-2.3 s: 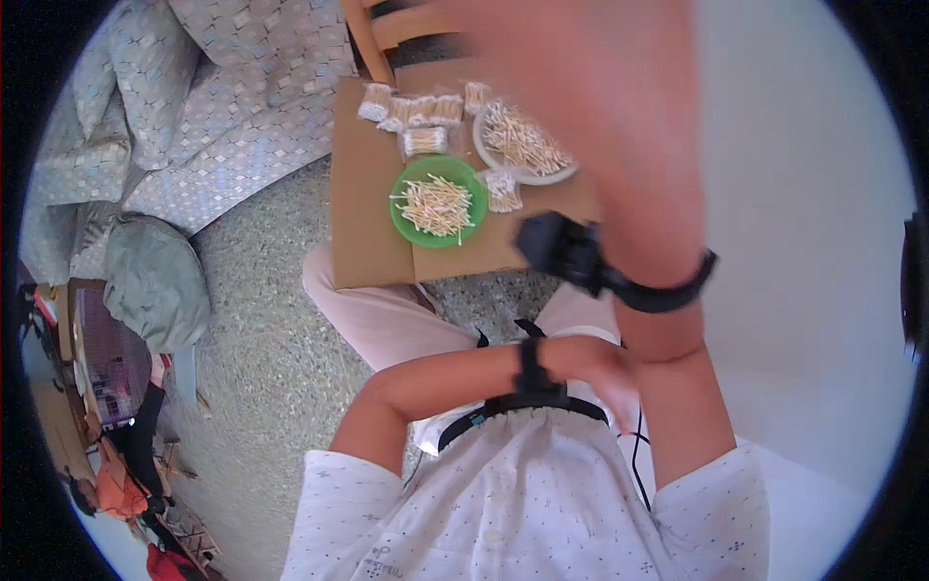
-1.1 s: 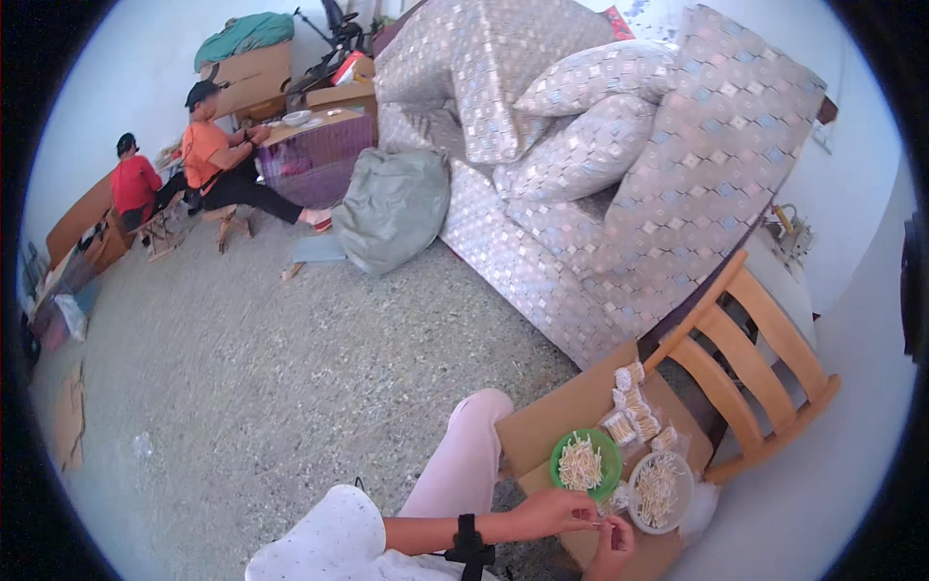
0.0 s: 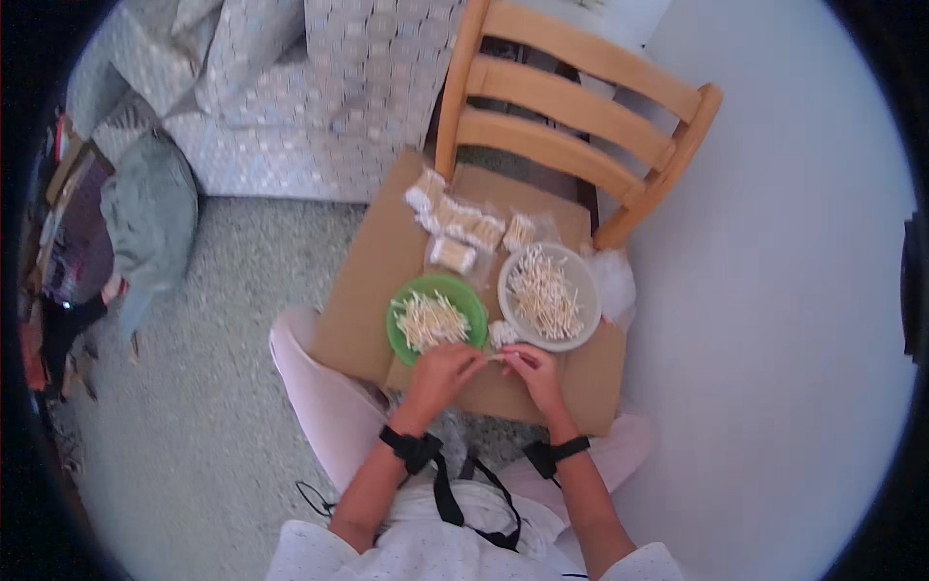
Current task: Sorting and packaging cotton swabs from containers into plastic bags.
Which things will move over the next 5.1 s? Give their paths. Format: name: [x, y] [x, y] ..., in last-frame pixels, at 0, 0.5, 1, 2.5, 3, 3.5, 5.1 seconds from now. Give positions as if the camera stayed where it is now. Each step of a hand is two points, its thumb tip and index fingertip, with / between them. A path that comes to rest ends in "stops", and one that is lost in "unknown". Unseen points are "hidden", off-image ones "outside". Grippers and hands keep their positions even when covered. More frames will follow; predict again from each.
wooden cotton swab: [495, 356] [485, 361] [483, 387] [479, 359] [492, 380] [485, 369] [466, 346]
left hand: [479, 369]/[473, 364] [476, 369]/[472, 363] [470, 393]/[467, 386] [458, 371]/[458, 363] [475, 392]/[473, 384] [464, 377]/[463, 371] [452, 351]/[450, 344]
right hand: [506, 358]/[500, 353] [502, 365]/[498, 361] [495, 396]/[495, 389] [504, 360]/[504, 354] [507, 378]/[506, 372] [503, 375]/[501, 366] [485, 351]/[484, 344]

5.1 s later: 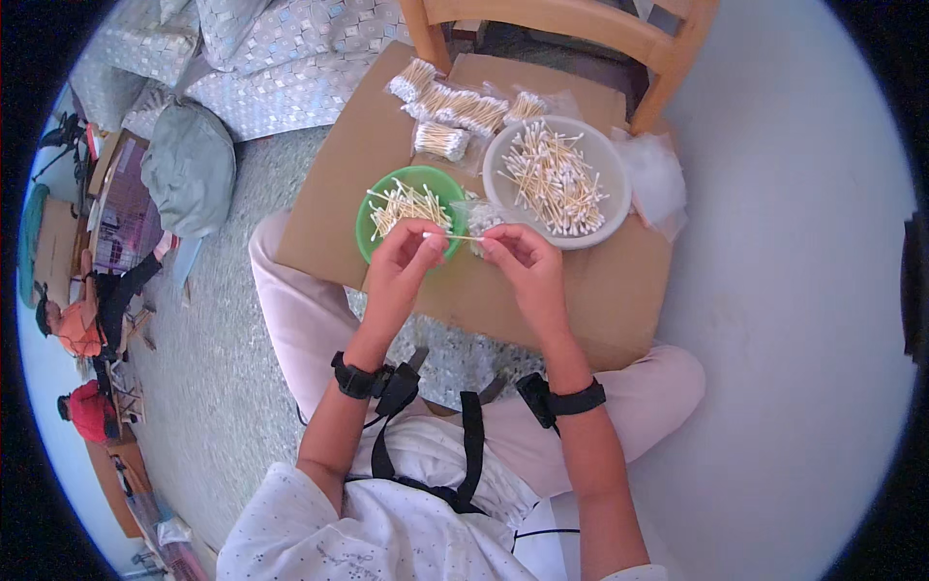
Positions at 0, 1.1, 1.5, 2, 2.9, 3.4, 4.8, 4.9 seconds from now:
small clear bag of cotton swabs: [483, 222] [488, 236] [487, 235] [480, 231] [503, 233] [502, 238] [458, 242] [457, 241]
wooden cotton swab: [459, 237] [484, 214] hidden hidden hidden hidden hidden hidden
left hand: [437, 242]/[438, 234] [478, 233]/[480, 219] [486, 242]/[487, 224] [457, 232]/[457, 225] [456, 249]/[469, 230] [474, 260]/[477, 243] [412, 242]/[415, 225] [418, 250]/[421, 233]
right hand: [483, 244]/[485, 237] [498, 251]/[505, 221] [504, 248]/[505, 221] [490, 281]/[513, 250] [516, 239]/[513, 217] [508, 251]/[508, 226] [476, 242]/[464, 224] [471, 242]/[459, 224]

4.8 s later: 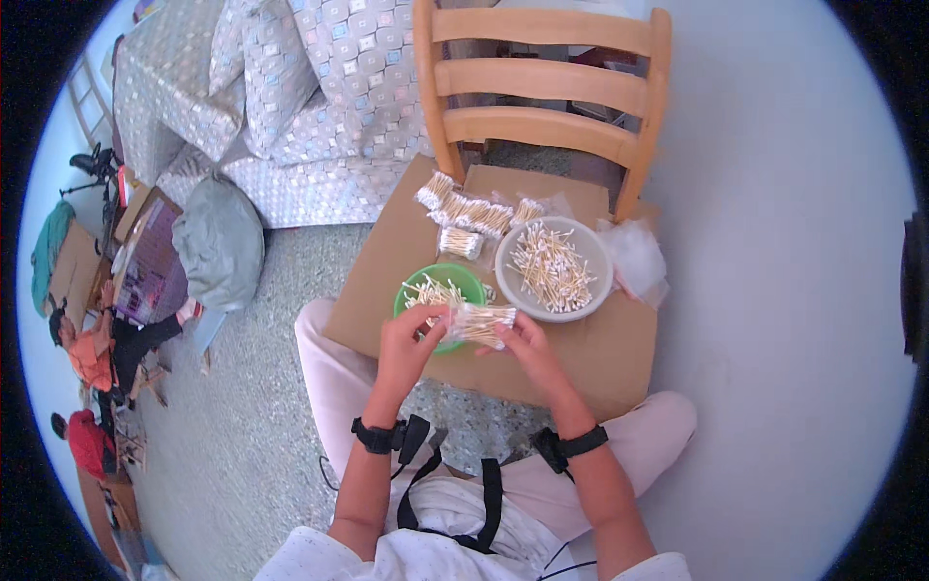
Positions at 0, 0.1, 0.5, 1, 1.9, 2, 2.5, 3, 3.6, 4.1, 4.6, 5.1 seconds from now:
small clear bag of cotton swabs: [483, 325] [483, 325] [476, 321] [490, 331] [500, 344] [500, 343] [501, 353] [505, 333] [497, 325] stops
left hand: [445, 326]/[448, 312] [450, 332]/[453, 319] [455, 332]/[447, 323] [464, 340]/[462, 331] [500, 362]/[485, 300] [498, 358]/[483, 300] [504, 350]/[496, 333] [503, 332]/[494, 321] [484, 328]/[484, 300] [468, 322]/[460, 286] [472, 313]/[473, 294] [478, 341]/[482, 338]
right hand: [497, 326]/[486, 312] [493, 327]/[482, 313] [502, 309]/[470, 306] [514, 311]/[479, 309] [521, 316]/[495, 314] [517, 318]/[495, 314] [564, 279]/[576, 250] [559, 286]/[560, 283] [554, 276]/[553, 266] [515, 271]/[515, 264] [512, 286]/[511, 276] [551, 281]/[550, 268]

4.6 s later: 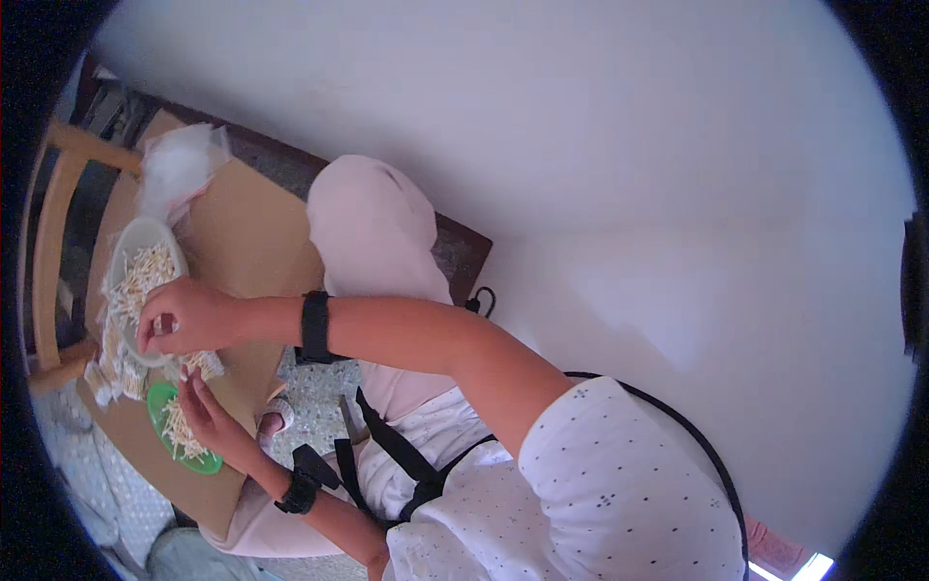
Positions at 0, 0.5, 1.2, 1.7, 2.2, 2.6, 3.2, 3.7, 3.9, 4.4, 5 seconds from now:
wooden cotton swab: hidden hidden [164, 385] [151, 334] [153, 319] [153, 320] [208, 396] [208, 387] [205, 389] [210, 393] [208, 379]
left hand: [195, 385]/[181, 372] [219, 388]/[219, 379] [536, 416]/[547, 373] [522, 407]/[523, 379] [522, 407]/[527, 383] [520, 413]/[526, 383] [355, 448]/[372, 420] [210, 418]/[232, 395] [201, 406]/[218, 390] stops
right hand: [156, 354]/[150, 348] [163, 295]/[156, 286] [153, 379]/[145, 372] [157, 358]/[144, 339] [162, 357]/[153, 345] [161, 359]/[153, 350] [186, 365]/[183, 365] [199, 369]/[200, 363] [209, 371]/[209, 365] [211, 374]/[210, 371] [212, 362]/[207, 360]

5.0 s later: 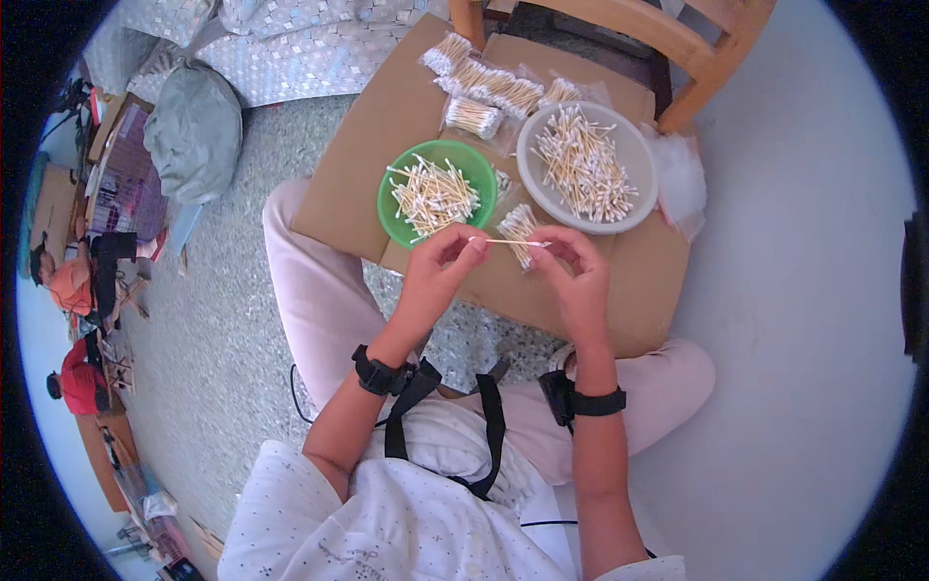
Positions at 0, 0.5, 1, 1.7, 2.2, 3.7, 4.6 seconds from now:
green plastic bowl of cotton swabs: [437, 195] [437, 195] [437, 195] [437, 195] [437, 195] [435, 200] [473, 189]
small clear bag of cotton swabs: [518, 232] [520, 228] [524, 243] [500, 247] [511, 244] [524, 253] [545, 244]
wooden cotton swab: [509, 241] [415, 199] [435, 209] [460, 222] hidden hidden hidden
left hand: [479, 240]/[485, 246] [405, 198]/[418, 202] [434, 209]/[438, 212] [451, 219]/[451, 225] [489, 252]/[497, 234] [469, 246]/[476, 217] [487, 244]/[506, 207]
right hand: [532, 251]/[530, 243] [510, 264]/[528, 212] [524, 256]/[528, 221] [499, 273]/[507, 221] [499, 267]/[526, 208] [506, 264]/[545, 206] [558, 245]/[580, 224]

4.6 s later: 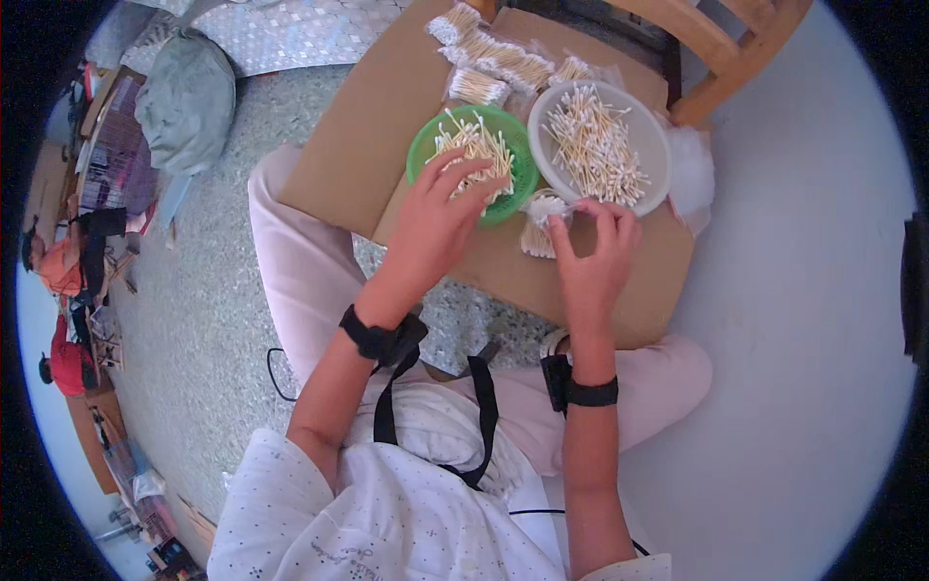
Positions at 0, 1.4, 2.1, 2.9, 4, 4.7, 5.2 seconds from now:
small clear bag of cotton swabs: [544, 224] [516, 218] stops
wooden cotton swab: hidden hidden hidden hidden [547, 167] [469, 196] [446, 168]
left hand: [484, 220]/[507, 183] [495, 206]/[509, 152] [462, 202]/[472, 173] [419, 192]/[428, 173] [478, 211]/[470, 156] [439, 195]/[443, 190] [430, 174]/[439, 169]
right hand: [558, 226]/[583, 206] [624, 197]/[641, 183] [579, 212]/[600, 142] [584, 190]/[592, 157] [569, 170]/[573, 159] [502, 214]/[505, 201] [538, 181]/[542, 170]

